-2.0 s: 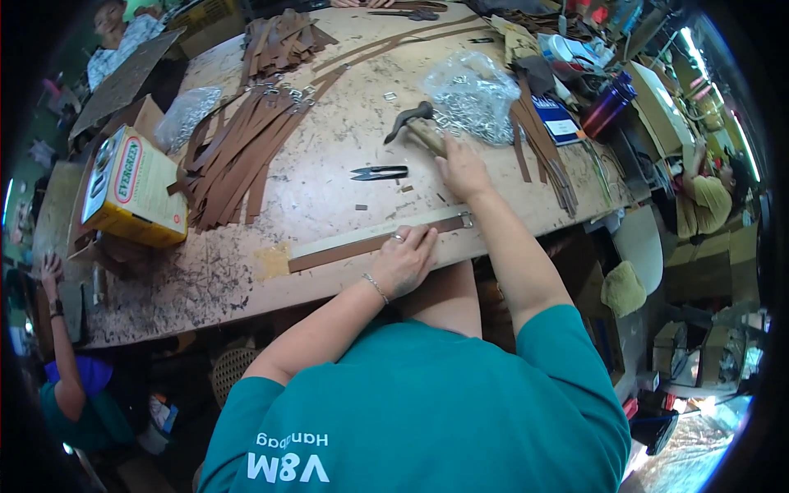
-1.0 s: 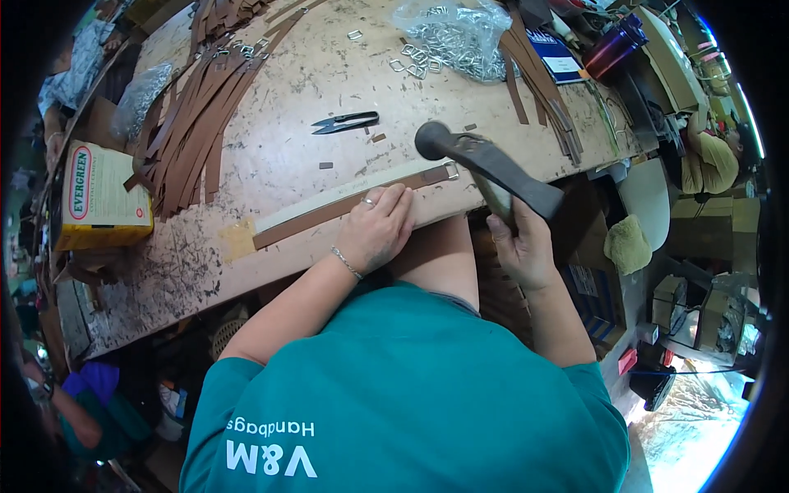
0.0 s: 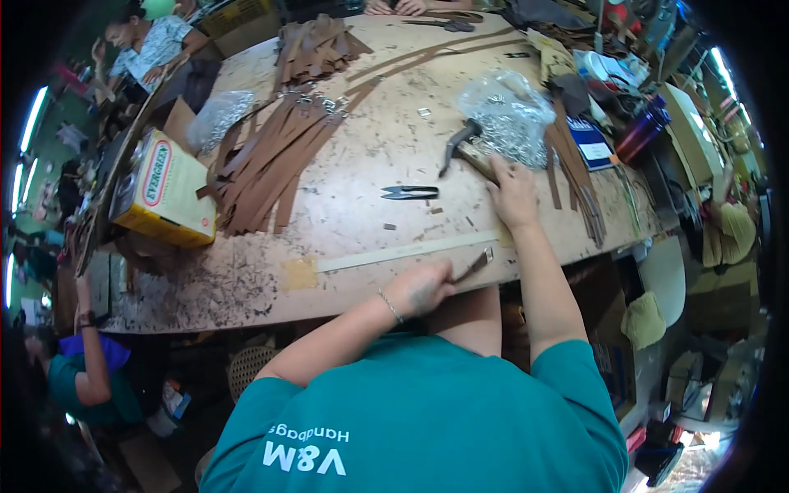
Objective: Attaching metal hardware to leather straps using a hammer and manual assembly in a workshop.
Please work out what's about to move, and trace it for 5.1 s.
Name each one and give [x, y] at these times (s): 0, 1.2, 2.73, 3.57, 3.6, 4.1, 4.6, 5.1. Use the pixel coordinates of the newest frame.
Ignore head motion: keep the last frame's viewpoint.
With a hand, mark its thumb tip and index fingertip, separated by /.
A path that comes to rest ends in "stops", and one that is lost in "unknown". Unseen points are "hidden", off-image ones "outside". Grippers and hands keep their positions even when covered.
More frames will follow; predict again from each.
brown leather strap: hidden [486, 254] [406, 262] [405, 262] [404, 263] [408, 262] [411, 262] [430, 255]
left hand: [449, 290]/[442, 281] [479, 213]/[500, 220] [339, 309]/[321, 279] [339, 305]/[320, 278] [339, 306]/[320, 278] [323, 304]/[309, 278] unknown
right hand: [488, 186]/[489, 156] [501, 264]/[493, 259] [470, 277]/[491, 248] [485, 266]/[500, 239] unknown

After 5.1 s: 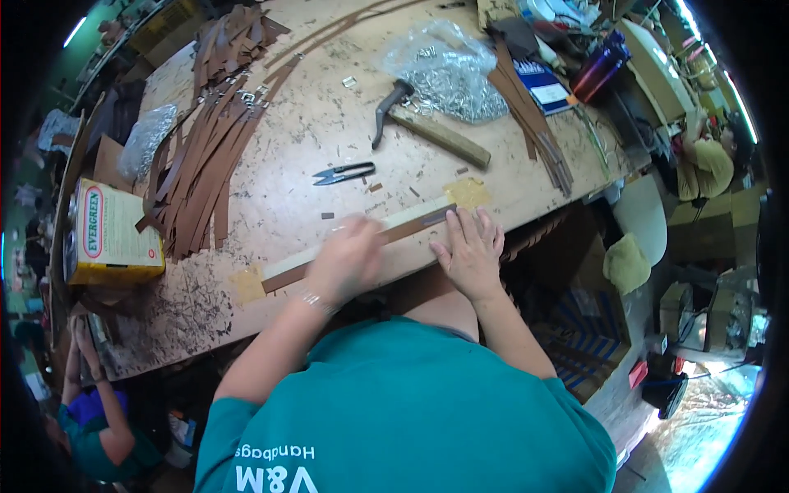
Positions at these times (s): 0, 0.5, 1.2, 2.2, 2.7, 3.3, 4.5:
wooden-handled hammer: [425, 131] [412, 122] [349, 128] stops
brown leather strap: [382, 237] [356, 249] [350, 256] stops
single metal rectangular ring: hidden hidden hidden hidden [498, 171] [489, 188] [462, 202]
left hand: [377, 243]/[376, 230] [429, 223]/[430, 215] stops
right hand: [434, 244]/[452, 213] [432, 145]/[441, 120] [337, 99]/[337, 83] [482, 170]/[483, 156] [489, 176]/[497, 167] [493, 183]/[491, 179] [465, 197]/[470, 201]

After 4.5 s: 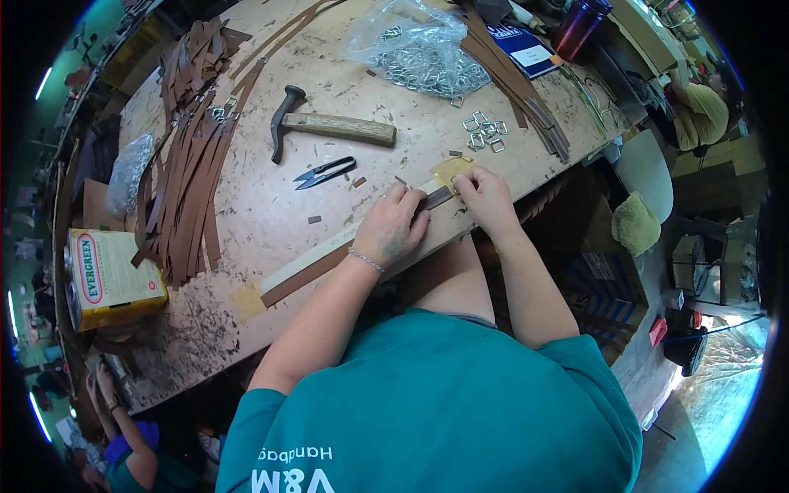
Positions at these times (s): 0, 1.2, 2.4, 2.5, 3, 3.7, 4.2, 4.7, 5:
single metal rectangular ring: [455, 184] [437, 196] [432, 199] [433, 198] [429, 202] hidden hidden hidden hidden
left hand: [424, 214]/[421, 198] [429, 213]/[421, 195] [423, 209]/[419, 195] [423, 210]/[418, 195] [420, 215]/[413, 202] [420, 217]/[413, 203] [403, 213]/[402, 200] [404, 213]/[404, 210] [406, 214]/[404, 210]
right hand: [457, 178]/[463, 181] [434, 202]/[440, 191] [435, 207]/[432, 188] [436, 210]/[432, 188] [437, 215]/[431, 204] stops

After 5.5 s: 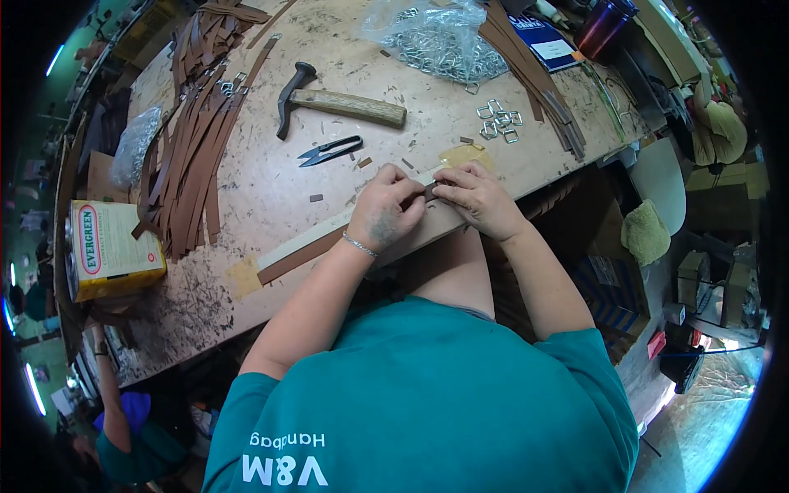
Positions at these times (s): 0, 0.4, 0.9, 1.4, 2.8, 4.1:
wooden-handled hammer: [335, 105] [335, 105] [335, 105] [335, 105] [478, 212] [403, 85]
brown leather strap: [340, 234] [342, 235] [338, 237] [336, 238] [358, 228] [362, 234]
left hand: [415, 196]/[419, 188] [422, 201]/[421, 193] [406, 194]/[408, 181] [399, 182]/[400, 171] [374, 246]/[384, 223] [382, 233]/[374, 226]
right hand: [446, 202]/[438, 191] [446, 225]/[433, 204] [441, 228]/[428, 202] [444, 222]/[424, 191] [482, 250]/[496, 209] [431, 120]/[421, 86]

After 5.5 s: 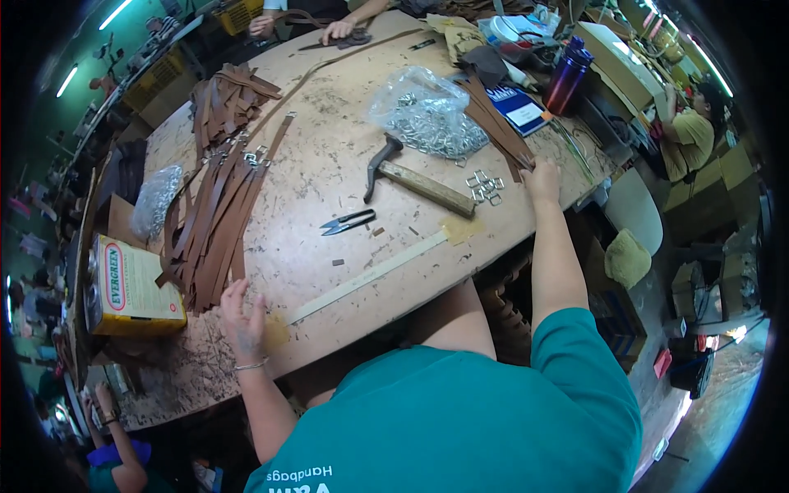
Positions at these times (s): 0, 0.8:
brown leather strap: [508, 138] [400, 235]
left hand: [258, 298]/[244, 283] [442, 307]/[464, 282]
right hand: [523, 172]/[531, 162] [451, 248]/[448, 237]

